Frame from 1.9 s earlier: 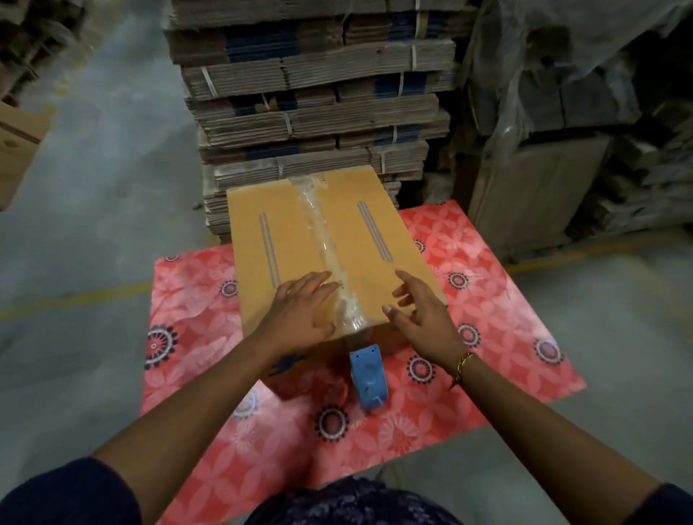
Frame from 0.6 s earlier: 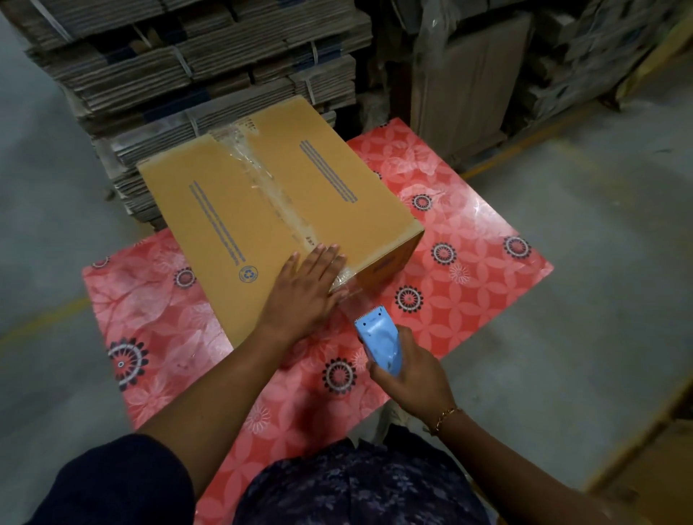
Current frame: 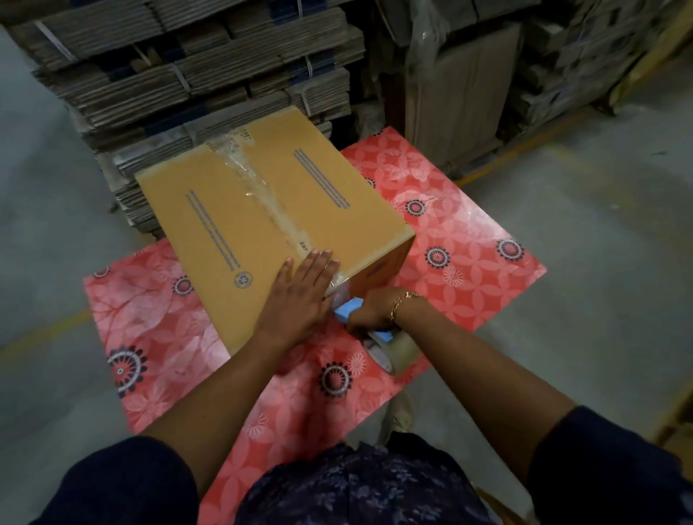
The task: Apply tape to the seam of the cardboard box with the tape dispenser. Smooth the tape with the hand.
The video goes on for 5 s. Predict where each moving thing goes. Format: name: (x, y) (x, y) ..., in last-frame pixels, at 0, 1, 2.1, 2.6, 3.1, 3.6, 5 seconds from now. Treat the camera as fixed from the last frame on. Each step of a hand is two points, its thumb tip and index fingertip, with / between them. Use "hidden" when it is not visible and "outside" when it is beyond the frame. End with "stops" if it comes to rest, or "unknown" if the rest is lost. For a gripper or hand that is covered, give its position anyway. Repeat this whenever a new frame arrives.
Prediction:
blue tape dispenser with tape roll: (379, 338) (365, 347) (371, 349) stops
left hand: (332, 294)/(330, 261) (328, 297)/(330, 258) (327, 308)/(340, 290) (326, 305)/(344, 283) (334, 306)/(326, 285) (336, 292)/(319, 258) (338, 291)/(316, 258)
right hand: (351, 323)/(365, 327) (378, 366)/(369, 339) (351, 306)/(352, 303) (344, 297)/(357, 298) (364, 276)/(373, 257) (345, 287)/(339, 242) (356, 289)/(336, 246)

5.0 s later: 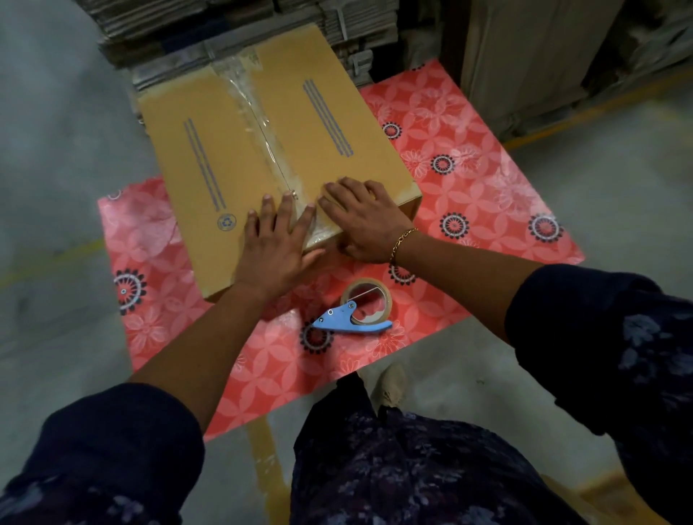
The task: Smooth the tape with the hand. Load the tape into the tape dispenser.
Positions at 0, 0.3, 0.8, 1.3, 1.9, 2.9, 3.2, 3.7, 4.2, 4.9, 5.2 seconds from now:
blue tape dispenser with tape roll: (358, 311) (358, 311) (358, 311) (358, 311) (358, 311) (358, 311) (358, 311) (351, 314) (348, 297) (370, 300) (356, 258)
left hand: (323, 248)/(306, 208) (314, 255)/(306, 206) (321, 250)/(305, 208) (322, 243)/(306, 207) (324, 261)/(306, 206) (310, 260)/(304, 201) (282, 291)/(258, 244) (277, 328)/(257, 300) (262, 292)/(292, 286) (308, 258)/(302, 240) (291, 265)/(280, 263)
right hand: (345, 249)/(329, 197) (325, 243)/(330, 200) (342, 246)/(331, 199) (334, 237)/(327, 201) (323, 249)/(330, 202) (353, 241)/(330, 203) (370, 297)/(371, 283) (378, 331)/(359, 314) (387, 309)/(360, 293) (376, 273)/(335, 294) (434, 210)/(367, 236)

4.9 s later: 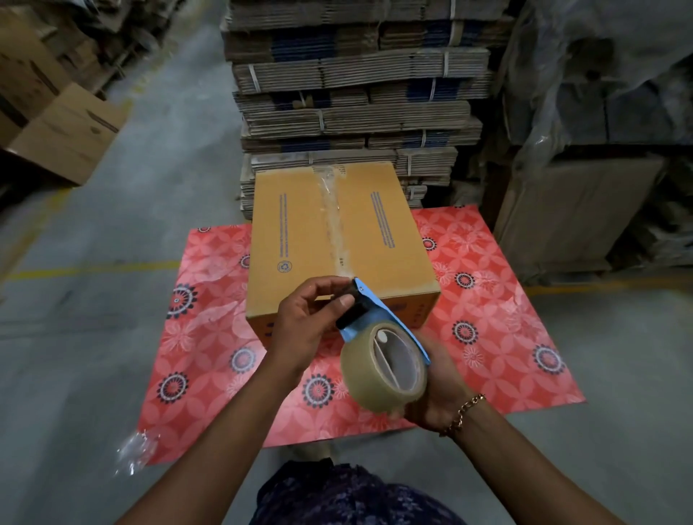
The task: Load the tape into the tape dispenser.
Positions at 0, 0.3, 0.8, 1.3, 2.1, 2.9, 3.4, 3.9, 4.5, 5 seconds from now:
blue tape dispenser with tape roll: (381, 349) (380, 314) (384, 302) (345, 243) (347, 234) (370, 241) (369, 253) (388, 259) (393, 258) (398, 256)
left hand: (347, 299)/(347, 284) (331, 303)/(323, 300) (351, 287)/(402, 316) (335, 244)/(373, 248) (341, 235)/(375, 243) (366, 242)/(397, 251) (361, 254)/(389, 263) (380, 255)/(390, 258) (379, 256)/(373, 249) (384, 309)/(390, 293)
right hand: (391, 329)/(355, 336) (444, 291)/(391, 301) (416, 257)/(399, 282) (400, 302)/(391, 318) (385, 297)/(380, 306) (380, 290)/(389, 308) (382, 307)/(395, 321) (410, 321)/(417, 329) (405, 301)/(411, 311) (406, 302)/(405, 315)

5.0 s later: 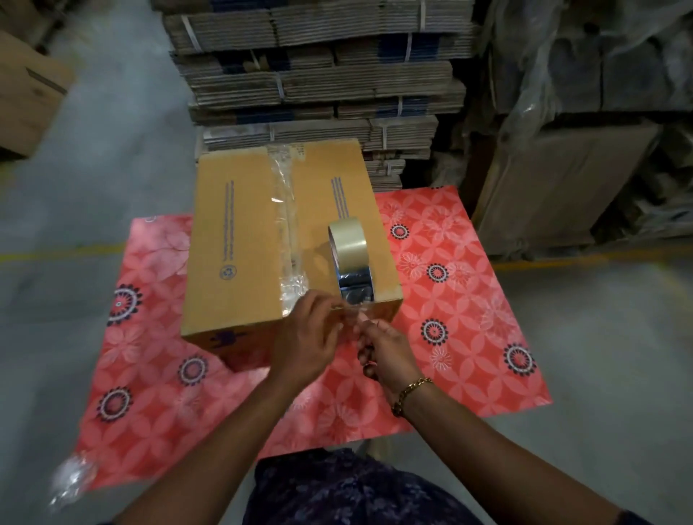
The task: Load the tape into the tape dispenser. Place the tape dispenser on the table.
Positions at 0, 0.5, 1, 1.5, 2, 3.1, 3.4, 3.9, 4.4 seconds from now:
blue tape dispenser with tape roll: (351, 260) (351, 260) (351, 260) (351, 260) (351, 260) (351, 260) (351, 260) (351, 260) (362, 247)
left hand: (335, 324)/(342, 307) (341, 318)/(347, 316) (345, 323)/(346, 319) (352, 317)/(346, 321) (361, 312)/(351, 316) (361, 309)/(371, 314) (363, 313)/(367, 330) (341, 298)/(347, 308) (335, 249)/(353, 251)
right hand: (358, 317)/(357, 333) (380, 305)/(362, 328) (371, 317)/(371, 312) (376, 317)/(378, 316) (377, 312)/(378, 306) (373, 304)/(369, 321) (377, 307)/(380, 323) (400, 285)/(394, 272) (356, 280)/(374, 248)

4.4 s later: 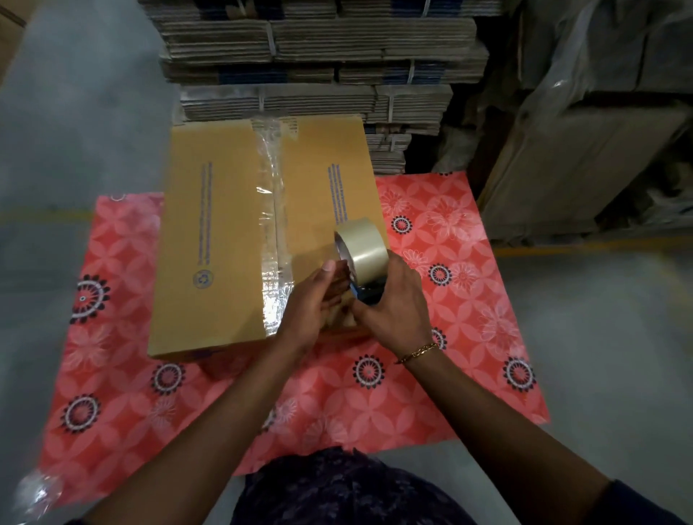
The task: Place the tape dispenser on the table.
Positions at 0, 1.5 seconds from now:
blue tape dispenser with tape roll: (362, 260) (444, 256)
left hand: (330, 264)/(351, 267) (362, 287)/(342, 258)
right hand: (352, 298)/(375, 260) (453, 266)/(456, 274)

